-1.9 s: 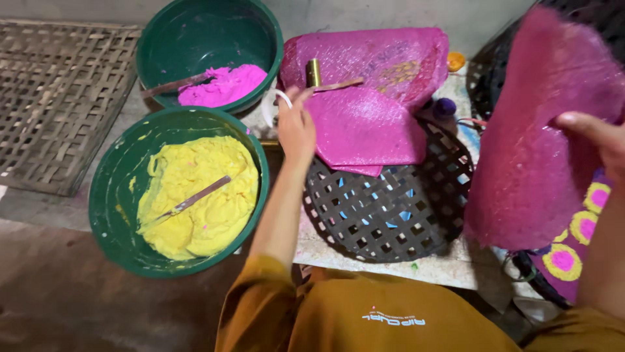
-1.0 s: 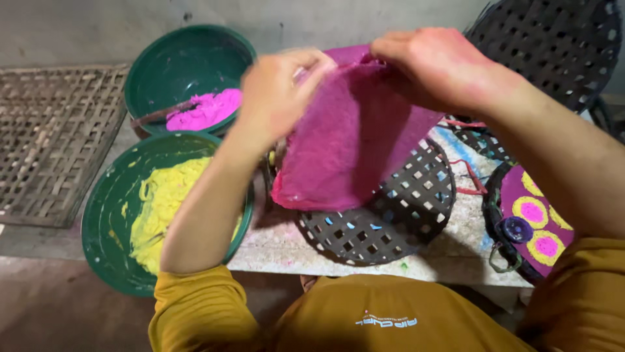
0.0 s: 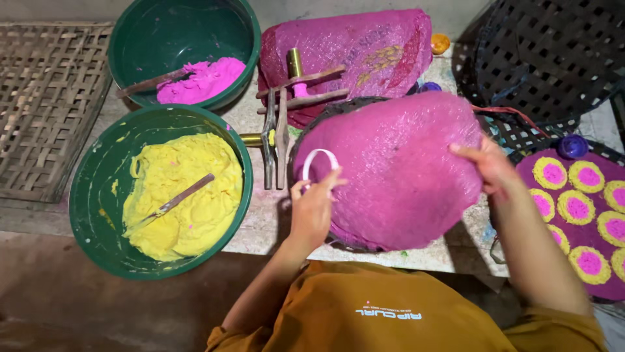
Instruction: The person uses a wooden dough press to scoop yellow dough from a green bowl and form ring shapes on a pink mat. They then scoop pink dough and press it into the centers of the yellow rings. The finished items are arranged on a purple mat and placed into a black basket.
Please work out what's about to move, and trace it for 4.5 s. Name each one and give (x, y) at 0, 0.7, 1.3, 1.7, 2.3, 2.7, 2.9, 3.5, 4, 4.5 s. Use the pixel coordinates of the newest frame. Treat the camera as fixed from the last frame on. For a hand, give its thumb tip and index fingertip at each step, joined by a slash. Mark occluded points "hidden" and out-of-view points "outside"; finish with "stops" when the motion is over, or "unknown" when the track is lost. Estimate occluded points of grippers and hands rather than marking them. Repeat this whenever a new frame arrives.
round pink woven mat: (391, 171) (382, 146) (371, 175) (386, 166) (386, 166) (386, 166) (386, 166) (358, 168) (368, 168) (368, 168)
white plastic ring: (320, 171) (240, 175) (336, 185) (342, 178) stops
wooden press with yellow dough: (273, 139) (273, 139) (273, 139) (256, 142) (269, 96) (309, 125) (363, 151) (406, 157) (330, 174) (303, 169)
black woven basket tray: (356, 244) (356, 244) (356, 244) (356, 244) (356, 244) (356, 244) (356, 244) (352, 171) (370, 173) (370, 173)
left hand: (327, 191)/(338, 166) (260, 195)/(238, 171) (338, 204)/(352, 189) (296, 214)/(301, 203) (269, 167)/(251, 132) (314, 149)/(305, 117) (335, 176)/(325, 146) (301, 188)/(288, 171) (295, 166)/(304, 153) (240, 156)/(263, 162)
right hand: (449, 146)/(448, 126) (457, 140)/(467, 114) (416, 198)/(450, 170) (273, 158)/(285, 122) (267, 91)/(283, 53) (362, 183)/(363, 106) (392, 216)/(383, 193) (451, 208)/(421, 204) (397, 197)/(388, 223) (353, 175)/(376, 198)

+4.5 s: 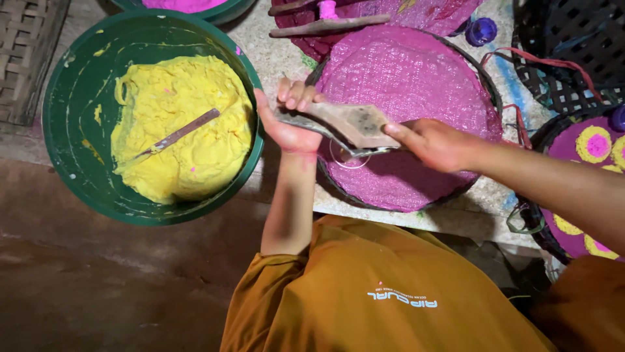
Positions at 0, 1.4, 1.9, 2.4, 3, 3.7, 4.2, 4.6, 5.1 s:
white plastic ring: (350, 150) (345, 147) (370, 92) (343, 70) stops
wooden press with yellow dough: (356, 127) (454, 96) (554, 110) (495, 335) outside outside outside outside (14, 150)
wooden spatula with yellow dough: (176, 135) (176, 135) (176, 135) (176, 135) (176, 135) (158, 135) (157, 125) (204, 162) (167, 105)
left hand: (255, 90)/(283, 101) (357, 158)/(327, 114) (403, 127)/(390, 55) (418, 290)/(446, 268) (48, 270)/(52, 239) (40, 167)/outside (36, 162)/outside (10, 155)/outside (124, 152)/(79, 114)
right hand: (392, 128)/(410, 156) (491, 109)/(475, 135) (544, 141)/(512, 142) (492, 280)/(474, 220) (193, 156)/(184, 133) (130, 143)/(133, 128) (133, 146)/(103, 134) (189, 167)/(152, 165) (150, 105)/(139, 100)

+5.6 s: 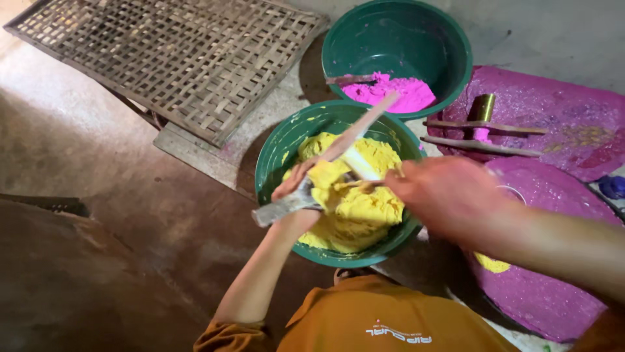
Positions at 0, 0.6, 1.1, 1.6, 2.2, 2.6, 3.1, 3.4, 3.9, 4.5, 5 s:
round pink woven mat: (552, 240) (552, 240) (552, 240) (552, 240) (552, 240) (552, 240) (552, 240) (552, 240) (552, 240) (552, 240) (531, 242)
wooden press with yellow dough: (327, 174) (318, 172) (287, 156) (293, 140) (292, 133) (300, 156) (261, 141) (444, 209) (563, 303) outside outside
wooden spatula with yellow dough: (363, 183) (361, 180) (364, 156) (362, 149) (352, 191) (383, 113) (368, 168) (329, 186) stops
black woven basket tray: (548, 258) (548, 258) (548, 258) (548, 258) (548, 258) (548, 258) (548, 258) (548, 258) (548, 258) (548, 258) (516, 242)
left hand: (331, 185)/(323, 161) (321, 183)/(314, 156) (309, 168)/(292, 147) (317, 162)/(304, 140) (305, 161)/(300, 144) (294, 200)/(299, 173) (293, 168)/(293, 158) (410, 249)/(432, 233) (547, 329)/(556, 306) (551, 262)/(554, 236) (461, 234)/(452, 215)
right hand: (420, 195)/(404, 185) (408, 189)/(393, 181) (402, 179)/(383, 156) (384, 176)/(373, 157) (374, 194)/(363, 173) (420, 133)/(398, 108) (382, 182)/(371, 167) (520, 185)/(471, 136) outside outside outside

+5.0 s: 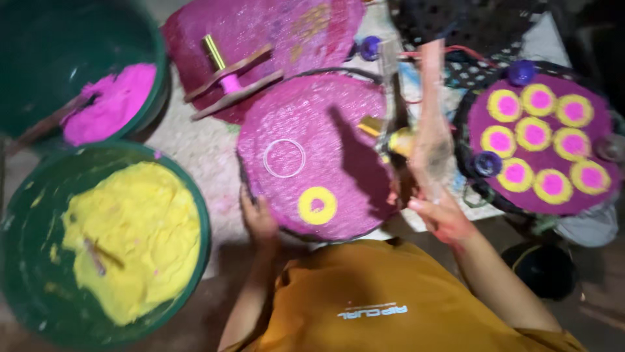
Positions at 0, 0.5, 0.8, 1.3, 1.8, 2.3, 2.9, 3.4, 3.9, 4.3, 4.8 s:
white plastic ring: (284, 158) (296, 178) (299, 185) (289, 189) (278, 194) (278, 194) (278, 194) (291, 183) (287, 181) (284, 155) (257, 171)
wooden press with yellow dough: (408, 142) (391, 144) (382, 151) (313, 180) (294, 180) (281, 171) (354, 139) (404, 143) (420, 143) (427, 138) (422, 143)
left hand: (264, 193)/(248, 181) (299, 198)/(298, 195) (302, 202)/(292, 187) (225, 153)/(239, 133) (216, 154)/(225, 148) (202, 140)/(215, 140) (277, 150)/(290, 134) (312, 194)/(312, 192) (303, 199)/(301, 165) (300, 177)/(274, 129) (267, 182)/(255, 160)
right hand: (415, 205)/(403, 171) (400, 204)/(387, 169) (393, 209)/(380, 176) (361, 178)/(363, 211) (321, 180)/(346, 214) (306, 180)/(322, 193) (389, 152)/(387, 167) (442, 172)/(397, 167) (461, 176)/(413, 162) (467, 170)/(415, 163) (461, 176)/(411, 170)

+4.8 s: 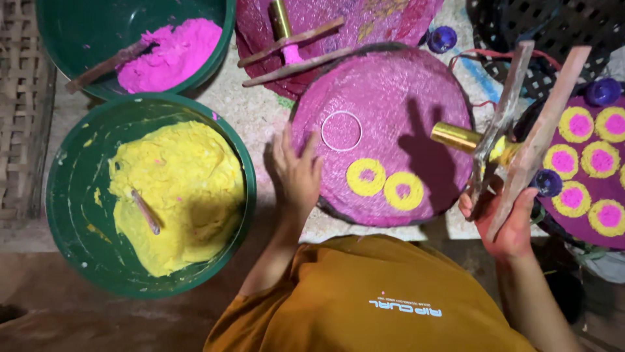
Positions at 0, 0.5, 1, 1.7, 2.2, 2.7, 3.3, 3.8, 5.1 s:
round pink woven mat: (381, 137) (373, 132) (373, 132) (373, 132) (373, 132) (373, 132) (390, 139) (308, 176) (308, 176)
white plastic ring: (341, 131) (341, 131) (341, 131) (341, 131) (341, 131) (340, 146) (312, 121) stops
wooden press with yellow dough: (501, 150) (460, 141) (347, 131) (342, 127) (378, 132) (496, 146) (528, 163) (434, 142) (86, 309)
black woven basket tray: (381, 135) (379, 137) (379, 137) (379, 137) (379, 137) (379, 137) (387, 138) (311, 173) (311, 173)
left hand: (318, 159)/(313, 135) (335, 157)/(329, 138) (253, 90)/(281, 97) (263, 85)/(283, 97) (297, 101)/(317, 96) (343, 170)/(334, 114) (308, 129)/(305, 118) (345, 195)/(310, 159) outside/(125, 333)
right hand: (542, 192)/(478, 175) (491, 178)/(450, 179) (377, 134)/(396, 171) (364, 135)/(375, 138) (412, 137)/(417, 150) (537, 178)/(472, 184) (555, 200)/(489, 198) (461, 194)/(444, 176) (4, 278)/outside

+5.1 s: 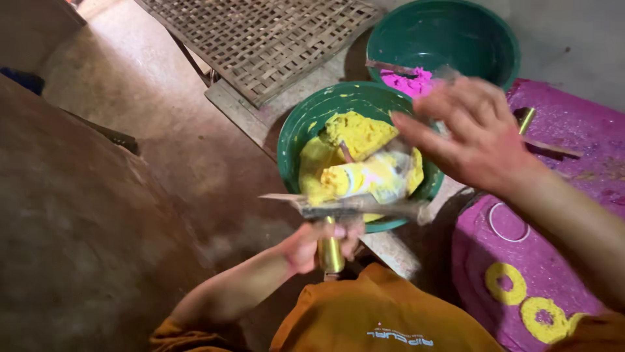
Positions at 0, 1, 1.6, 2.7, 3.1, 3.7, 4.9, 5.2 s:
wooden press with yellow dough: (356, 196) (326, 156) (338, 157) (302, 94) (413, 163) (502, 279) outside outside
wooden spatula with yellow dough: (346, 153) hidden (355, 175) (365, 193) (337, 155) stops
black woven basket tray: (544, 254) (544, 254) (544, 254) (544, 254) (544, 254) (544, 254) (563, 284) (554, 279)
left hand: (329, 233)/(349, 229) (338, 179)/(338, 141) (344, 174)/(344, 140) (315, 119)/(293, 91) (374, 204)/(393, 189) (493, 307)/(530, 286) (483, 297)/(489, 291) (465, 239)/(459, 224)
right hand: (423, 147)/(417, 129) (364, 177)/(361, 167) (369, 177)/(369, 169) (364, 190)/(360, 167) (462, 143)/(463, 101) (517, 316)/(547, 283) outside outside

